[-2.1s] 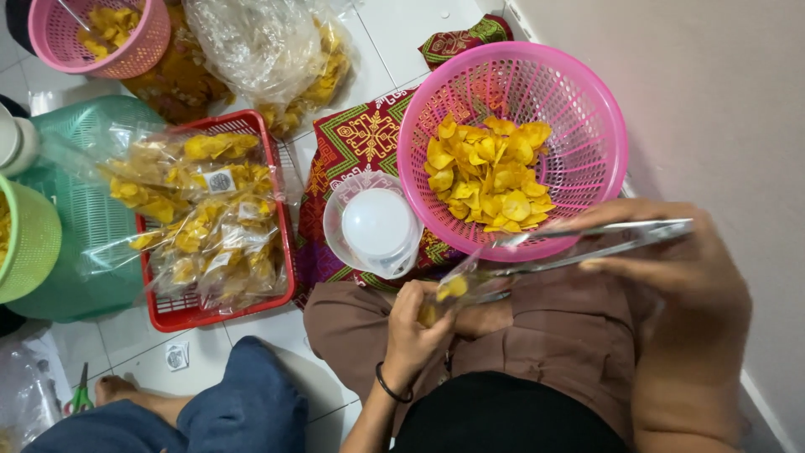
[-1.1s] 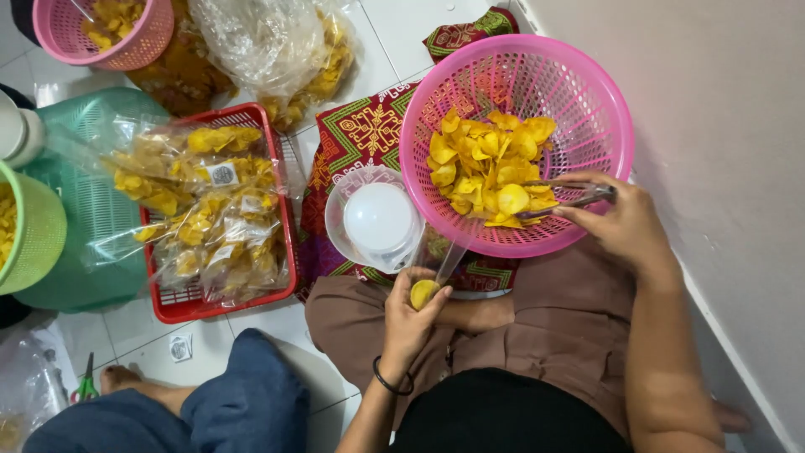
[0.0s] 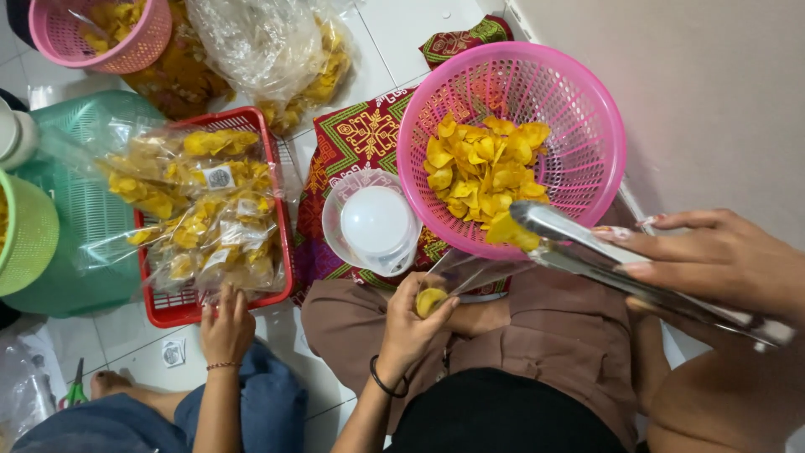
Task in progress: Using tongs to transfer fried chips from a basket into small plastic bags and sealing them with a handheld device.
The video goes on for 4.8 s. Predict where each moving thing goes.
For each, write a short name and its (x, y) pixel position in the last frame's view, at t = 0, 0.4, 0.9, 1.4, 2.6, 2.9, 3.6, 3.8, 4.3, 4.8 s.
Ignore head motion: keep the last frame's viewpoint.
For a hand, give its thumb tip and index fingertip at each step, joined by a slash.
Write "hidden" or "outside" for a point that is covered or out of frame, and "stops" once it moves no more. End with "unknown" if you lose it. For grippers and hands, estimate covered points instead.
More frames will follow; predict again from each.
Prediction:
metal tongs: (642, 279) (651, 281) (648, 300) (611, 200) (637, 235) (673, 226) (678, 226) (664, 227) (522, 279) (556, 269)
small clear plastic bag: (455, 282) (454, 280) (463, 285) (412, 249) (447, 276) (442, 272) (440, 269) (440, 271) (480, 287) (482, 284)
yellow fried chip: (511, 232) (519, 234) (488, 244) hidden hidden hidden hidden hidden hidden hidden
yellow fried chip: hidden hidden hidden hidden (502, 255) (526, 232) (533, 230) (512, 244) (444, 300) (448, 289)
left hand: (455, 302)/(444, 283) (456, 302)/(445, 281) (459, 305)/(448, 280) (425, 270)/(413, 254) (441, 289)/(427, 268) (439, 287)/(423, 267) (435, 284)/(419, 263) (438, 283)/(423, 264) (460, 301)/(450, 270) (466, 298)/(457, 272)
right hand: (663, 311)/(629, 270) (673, 313)/(649, 280) (680, 329)/(639, 308) (594, 228)/(600, 182) (635, 266)/(634, 223) (680, 248)/(688, 209) (692, 246)/(702, 206) (663, 245)/(663, 212) (534, 310)/(506, 266) (560, 299)/(545, 259)

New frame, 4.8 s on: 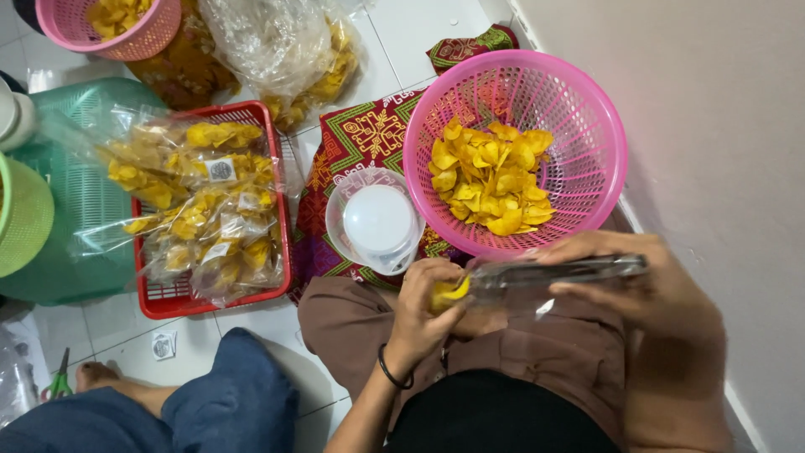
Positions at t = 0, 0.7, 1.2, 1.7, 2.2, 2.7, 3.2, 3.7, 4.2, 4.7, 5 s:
metal tongs: (560, 273) (596, 285) (625, 176) (590, 174) (666, 215) (637, 235) (639, 239) (658, 246) (549, 271) (544, 269) (530, 281)
small clear plastic bag: (484, 288) (508, 266) (446, 296) (436, 291) (453, 284) (462, 280) (460, 276) (459, 276) (473, 285) (484, 286) (481, 289)
yellow fried chip: hidden hidden hidden hidden (517, 223) (502, 249) (503, 242) (513, 236) (470, 291) (475, 296) (477, 301)
left hand: (468, 301)/(460, 275) (479, 317)/(442, 245) (438, 319)/(433, 300) (430, 321)/(430, 301) (443, 305)/(435, 297) (447, 290)/(431, 277) (451, 287)/(432, 273) (448, 287)/(427, 273) (455, 299)/(440, 275) (466, 305)/(456, 278) (474, 317)/(459, 278)
right hand: (562, 303)/(549, 263) (582, 319)/(573, 285) (607, 195)/(629, 162) (575, 181)/(582, 169) (665, 240)/(674, 205) (631, 251)/(639, 224) (634, 254)/(647, 225) (641, 261)/(664, 238) (546, 298)/(538, 250) (544, 300)/(532, 250) (525, 309)/(511, 269)

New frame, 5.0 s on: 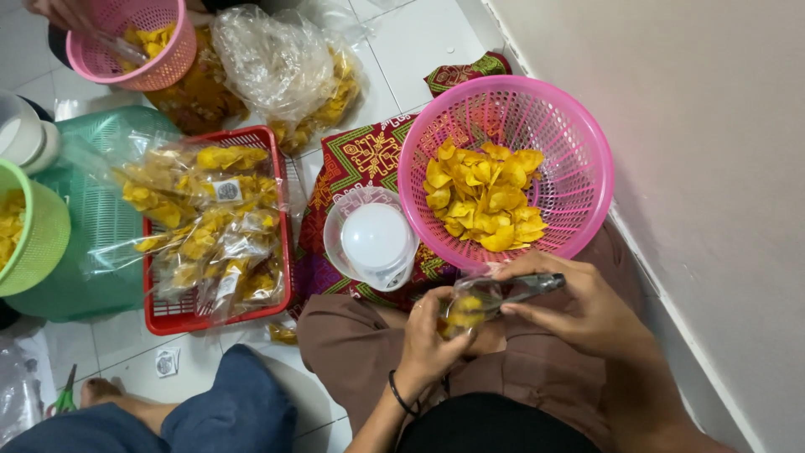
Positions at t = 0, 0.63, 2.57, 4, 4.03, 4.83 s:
metal tongs: (516, 291) (512, 311) (626, 274) (596, 283) (588, 287) (579, 195)
small clear plastic bag: (475, 303) (482, 318) (552, 272) (526, 289) (521, 293) (407, 258)
left hand: (469, 330)/(454, 292) (465, 343)/(465, 310) (274, 396)/(274, 394) (385, 338)/(384, 326) (407, 333)/(404, 317) (437, 311)/(426, 287)
right hand: (513, 319)/(497, 279) (515, 338)/(496, 301) (627, 306)/(619, 263) (591, 320)/(586, 270) (591, 322)/(585, 271) (560, 211)/(568, 183)

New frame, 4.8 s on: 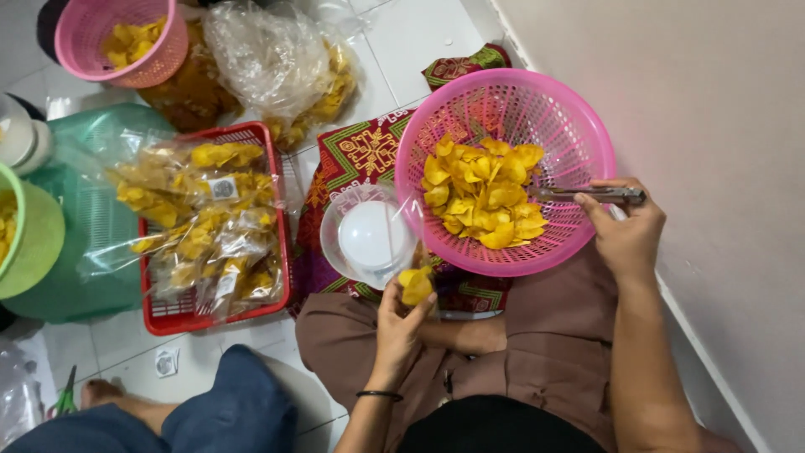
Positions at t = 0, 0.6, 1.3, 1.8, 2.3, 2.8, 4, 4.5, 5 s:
metal tongs: (589, 195) (554, 196) (596, 233) (620, 205) (558, 196) (595, 224) (546, 222) (495, 227) (474, 232)
small clear plastic bag: (410, 258) (427, 286) (447, 283) (441, 279) (440, 282) (440, 278) (450, 247) (433, 237) (423, 240)
yellow fried chip: hidden hidden (486, 246) (436, 279) (434, 284) (435, 277) hidden hidden hidden
left hand: (440, 311)/(429, 287) (440, 327)/(431, 303) (439, 316)/(426, 292) (438, 316)/(423, 293) (437, 320)/(424, 299) (438, 314)/(425, 292) (370, 294)/(366, 267) (396, 309)/(380, 293) (422, 319)/(393, 282)
right hand: (568, 210)/(577, 182) (544, 203)/(554, 186) (596, 244)/(606, 219) (610, 221)/(638, 189) (548, 204)/(558, 183) (599, 228)/(606, 206) (548, 226)/(556, 205) (487, 239)/(504, 211) (457, 248)/(476, 216)

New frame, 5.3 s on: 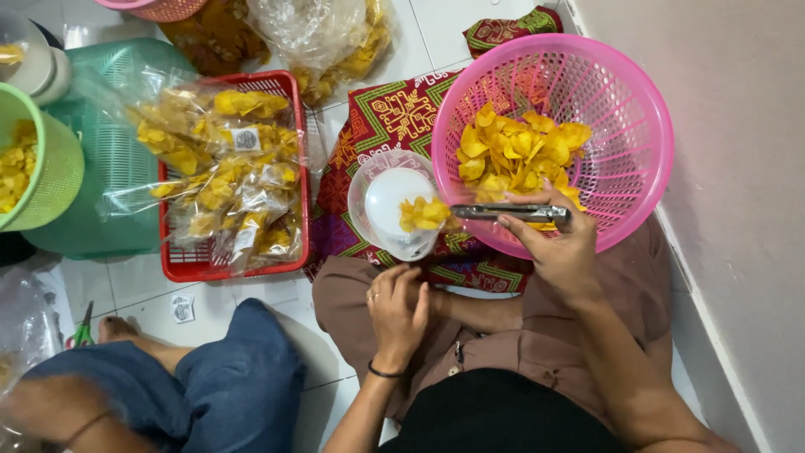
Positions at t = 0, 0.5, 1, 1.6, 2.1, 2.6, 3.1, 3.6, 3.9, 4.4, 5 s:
metal tongs: (509, 213) (576, 194) (596, 180) (587, 173) (585, 175) (590, 172) stops
small clear plastic bag: (453, 211) (440, 208) (423, 226) stops
left hand: (431, 290)/(418, 267) (429, 254)/(414, 212) (436, 297)/(410, 258) (442, 304)/(409, 260) (432, 297)/(412, 262) (439, 307)/(412, 263) (444, 303)/(404, 260) (441, 308)/(405, 262) (441, 304)/(404, 260) (441, 296)/(409, 262) (429, 310)/(393, 269)
right hand: (497, 220)/(512, 200) (576, 212)/(600, 184) (582, 187)/(603, 168) (578, 179)/(597, 164) (576, 181)/(597, 168) (580, 178)/(599, 164) (578, 173)/(594, 161) (577, 177)/(595, 165) stops

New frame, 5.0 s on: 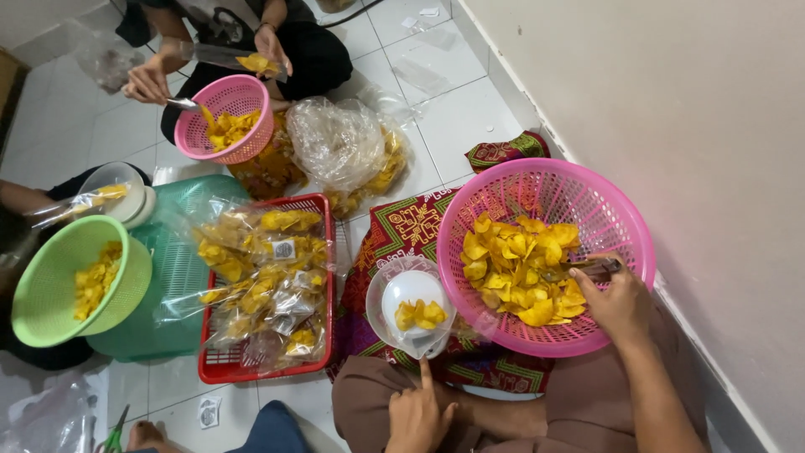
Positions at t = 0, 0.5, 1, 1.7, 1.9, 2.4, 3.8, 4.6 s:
small clear plastic bag: (439, 316) (439, 316) (439, 316) (439, 316) (439, 316) (439, 316) (458, 326) (442, 302)
left hand: (450, 407)/(415, 362) (444, 391)/(421, 361) (466, 397)/(422, 355) (464, 393)/(425, 354) (467, 393)/(425, 355) (470, 398)/(431, 361) (443, 342)/(427, 286) (441, 324)/(423, 298)

